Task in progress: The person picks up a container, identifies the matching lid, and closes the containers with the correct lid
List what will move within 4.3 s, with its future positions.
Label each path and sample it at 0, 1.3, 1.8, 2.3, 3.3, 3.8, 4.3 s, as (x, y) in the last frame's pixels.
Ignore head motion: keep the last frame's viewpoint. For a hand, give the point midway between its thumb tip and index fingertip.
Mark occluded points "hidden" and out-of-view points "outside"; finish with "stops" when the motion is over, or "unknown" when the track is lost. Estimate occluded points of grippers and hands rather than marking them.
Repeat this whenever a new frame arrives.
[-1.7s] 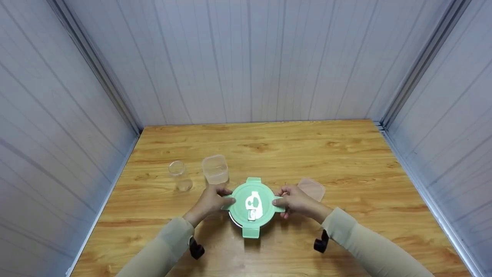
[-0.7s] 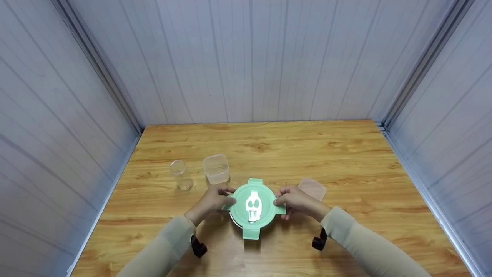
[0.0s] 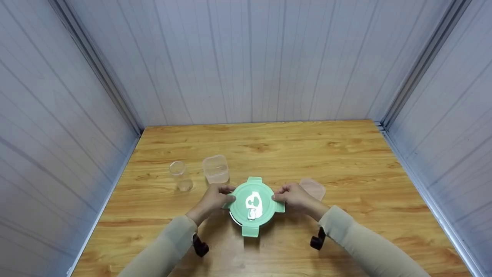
left hand: (234, 193) (249, 184) stops

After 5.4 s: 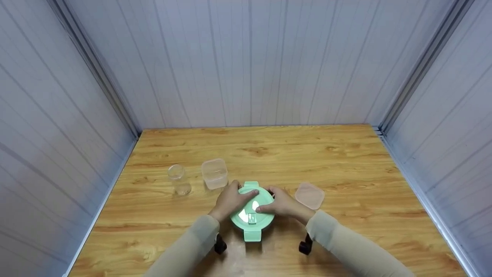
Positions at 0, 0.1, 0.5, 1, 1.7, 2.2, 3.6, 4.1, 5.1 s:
left hand: (248, 190) (248, 190) (245, 192) (235, 196) (229, 205) stops
right hand: (255, 199) (255, 199) (255, 199) (255, 199) (256, 199) (256, 199) (256, 198) (256, 198) (253, 179)

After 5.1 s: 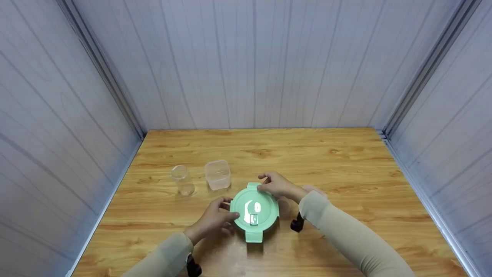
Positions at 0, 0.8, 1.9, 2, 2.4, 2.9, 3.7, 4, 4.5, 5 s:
left hand: (235, 206) (234, 199) (233, 192) (231, 194) (230, 203) (232, 199) (236, 193) (234, 197) stops
right hand: (255, 181) (259, 187) (265, 190) (263, 187) (258, 190) (262, 193) (267, 198) (270, 201) stops

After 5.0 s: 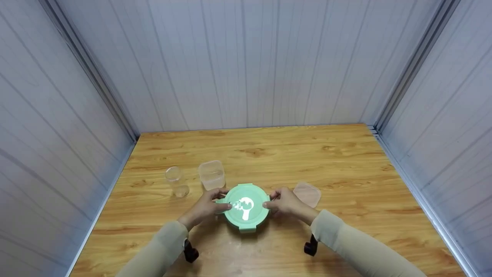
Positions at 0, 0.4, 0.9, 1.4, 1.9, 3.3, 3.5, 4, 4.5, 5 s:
left hand: (229, 197) (230, 197) (230, 197) (230, 197) (230, 198) (223, 208) stops

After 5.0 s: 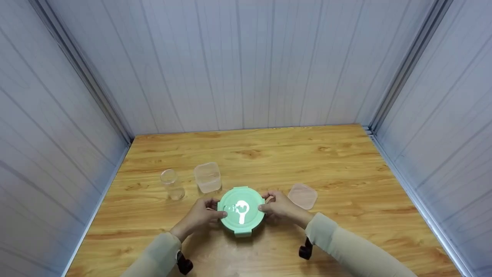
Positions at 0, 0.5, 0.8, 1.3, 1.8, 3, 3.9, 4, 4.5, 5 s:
round mint green lid with clips: (241, 209) (242, 209) (242, 209) (243, 208) (244, 199) (255, 172) (261, 163) stops
round metal food container: hidden hidden hidden hidden (244, 206) (255, 179) (261, 170) stops
left hand: (223, 208) (224, 206) (225, 206) (225, 204) (226, 197) (235, 168) (241, 159) stops
right hand: (257, 203) (255, 202) (255, 201) (257, 202) (258, 194) (270, 166) (275, 157) stops

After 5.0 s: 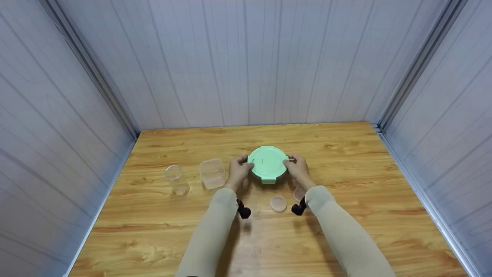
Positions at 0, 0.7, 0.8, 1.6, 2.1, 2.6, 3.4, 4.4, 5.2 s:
left hand: (248, 158) (248, 158) (247, 159) (242, 171) (238, 173) (232, 173) (222, 172) (204, 167) (184, 167)
right hand: (283, 156) (282, 156) (283, 157) (282, 157) (283, 157) (282, 157) (283, 157) (287, 160) (286, 169)

